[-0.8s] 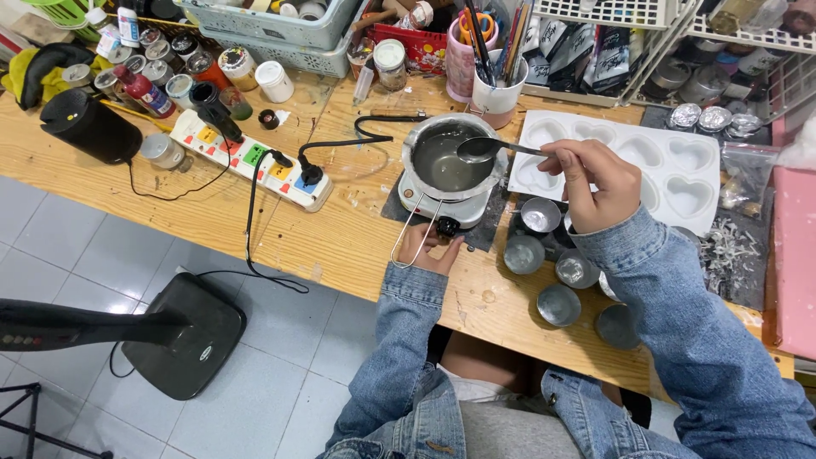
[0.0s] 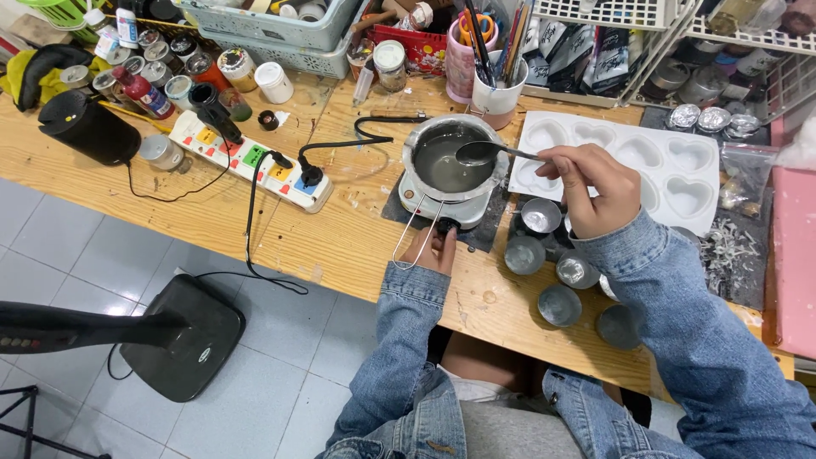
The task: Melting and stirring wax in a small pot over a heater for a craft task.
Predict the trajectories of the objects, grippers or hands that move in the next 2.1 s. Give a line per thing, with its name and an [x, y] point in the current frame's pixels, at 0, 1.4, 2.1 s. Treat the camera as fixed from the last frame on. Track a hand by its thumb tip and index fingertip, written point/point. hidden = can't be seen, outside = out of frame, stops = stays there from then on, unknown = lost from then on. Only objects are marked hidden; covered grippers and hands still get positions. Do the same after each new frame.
metal spoon: [496, 150] [530, 168] [498, 172]
left hand: [455, 237]/[439, 239] [460, 276]/[430, 244] [410, 257]/[428, 251]
right hand: [558, 160]/[543, 153] [608, 208]/[588, 188] [548, 146]/[530, 153]

